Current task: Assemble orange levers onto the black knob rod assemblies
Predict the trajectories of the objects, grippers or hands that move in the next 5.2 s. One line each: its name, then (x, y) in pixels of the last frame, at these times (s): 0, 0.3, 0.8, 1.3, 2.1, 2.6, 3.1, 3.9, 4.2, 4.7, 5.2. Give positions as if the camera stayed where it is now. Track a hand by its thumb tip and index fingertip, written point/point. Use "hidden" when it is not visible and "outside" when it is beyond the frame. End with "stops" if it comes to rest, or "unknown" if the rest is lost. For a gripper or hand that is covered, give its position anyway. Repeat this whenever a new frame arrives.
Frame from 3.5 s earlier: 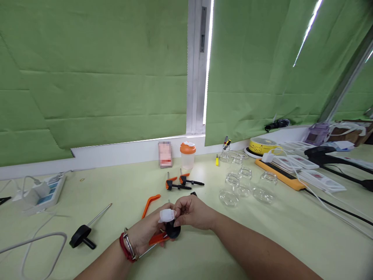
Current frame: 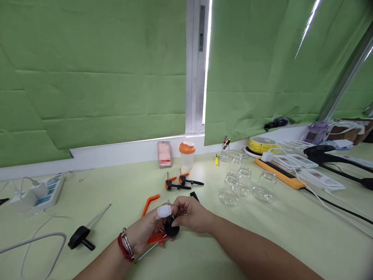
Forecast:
left hand: (173, 205)/(175, 217) (173, 206)/(176, 216) (172, 206)/(176, 218) (172, 205)/(177, 218) (172, 207)/(176, 218) (172, 206)/(176, 217) (172, 206)/(176, 216) (172, 205)/(177, 216) (172, 205)/(177, 216) (170, 202)/(176, 218) (164, 195)/(177, 206)
right hand: (171, 229)/(175, 215) (171, 229)/(174, 217) (172, 229)/(175, 215) (172, 230)/(172, 215) (171, 230)/(175, 216) (171, 230)/(175, 217) (170, 229)/(176, 217) (171, 228)/(176, 216) (171, 228)/(176, 215) (170, 227)/(176, 215) (172, 212)/(177, 211)

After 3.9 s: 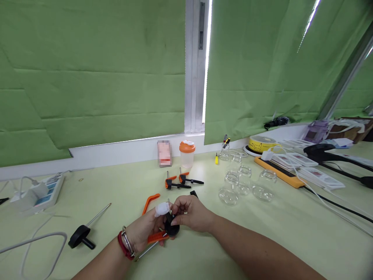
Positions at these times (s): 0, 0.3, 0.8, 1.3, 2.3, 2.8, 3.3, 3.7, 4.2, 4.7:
black knob rod assembly with orange lever and black handle: (169, 227) (169, 227) (169, 227) (170, 220) (174, 205) (187, 175) (193, 174) (192, 177) (193, 182) (193, 181)
left hand: (172, 204)/(177, 215) (172, 204)/(177, 215) (170, 201)/(176, 216) (163, 194)/(177, 205) (181, 236)/(181, 204) (175, 216)/(172, 189) (155, 206)/(153, 186) (157, 208)/(155, 190) stops
right hand: (171, 227)/(176, 215) (171, 226)/(176, 214) (170, 226)/(176, 214) (172, 211)/(177, 210) (170, 209)/(171, 231) (185, 187)/(183, 187) (206, 181)/(201, 181) (208, 183)/(202, 183) stops

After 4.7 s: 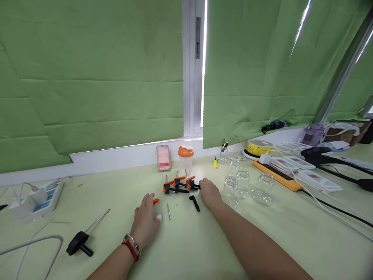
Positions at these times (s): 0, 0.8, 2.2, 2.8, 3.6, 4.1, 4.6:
black knob with metal rod: (80, 241) (80, 241) (85, 241) (129, 249) (138, 249) (146, 262) (147, 266)
orange lever: (156, 201) (156, 201) (156, 201) (155, 204) (173, 205) (176, 216) (184, 224)
left hand: (156, 215)/(153, 195) (157, 215)/(159, 204) (122, 212)/(125, 214) (142, 214)/(148, 214) (163, 210)/(165, 215) (174, 223)/(177, 219) (178, 229)/(175, 197)
right hand: (207, 188)/(202, 189) (205, 192)/(201, 189) (200, 189)/(193, 178) (195, 192)/(187, 184) (173, 212)/(171, 210) (168, 216)/(170, 213) (170, 221)/(173, 221)

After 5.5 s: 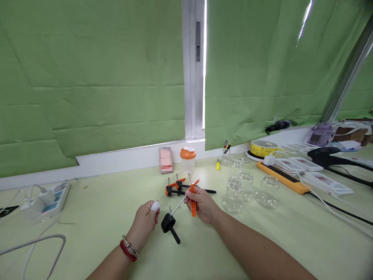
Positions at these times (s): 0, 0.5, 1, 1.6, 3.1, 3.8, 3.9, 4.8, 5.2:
black knob with metal rod: (170, 222) (168, 205) (162, 204) (163, 205) (167, 213) (166, 214) (166, 214) (166, 216) (168, 220)
orange lever: (193, 202) (195, 196) (192, 200) (190, 209) (178, 209) (178, 209) (178, 209) (176, 213) (175, 216)
left hand: (161, 201)/(159, 214) (161, 199)/(161, 214) (167, 204)/(167, 203) (170, 205)/(167, 204) (177, 216)/(175, 209) (177, 217)/(174, 211) (177, 217)/(174, 211) (177, 220)/(174, 212) (178, 223)/(177, 214)
right hand: (186, 191)/(188, 194) (191, 186)/(192, 188) (188, 189)/(188, 192) (186, 189)/(184, 196) (177, 209)/(176, 207) (178, 211)/(174, 210) (177, 211)/(173, 210) (177, 210)/(171, 212) (175, 213)/(170, 215)

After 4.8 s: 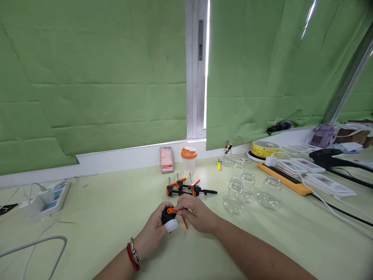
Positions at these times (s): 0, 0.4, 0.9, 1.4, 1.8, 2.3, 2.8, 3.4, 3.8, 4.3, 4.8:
black knob with metal rod: (167, 216) (169, 220) (169, 222) (170, 224) (169, 227) (161, 216) (156, 209) (159, 211) (163, 213) (170, 223) (173, 228)
orange lever: (178, 213) (176, 216) (173, 218) (172, 219) (172, 216) (172, 213) (165, 204) (169, 205) (172, 208) (180, 216) (182, 221)
small metal pin: (173, 217) (173, 217) (173, 217) (173, 217) (173, 217) (173, 217) (172, 213) (157, 248) (158, 246) (175, 207) (175, 209)
left hand: (179, 221)/(176, 212) (180, 224)/(178, 214) (182, 227)/(180, 213) (172, 215)/(179, 211) (172, 211)/(177, 216) (161, 201)/(167, 202) (154, 197)/(159, 199) (158, 199)/(163, 199) (161, 200)/(169, 200) (167, 207)/(178, 207) (171, 210)/(182, 211)
right hand: (178, 211)/(172, 213) (177, 213)/(171, 216) (176, 226)/(171, 222) (174, 228)/(169, 225) (172, 229)/(170, 228) (186, 192)/(183, 201) (181, 231)/(173, 233) (166, 275)/(173, 279) (163, 273)/(163, 277) (182, 202)/(178, 195) (179, 207)/(176, 197)

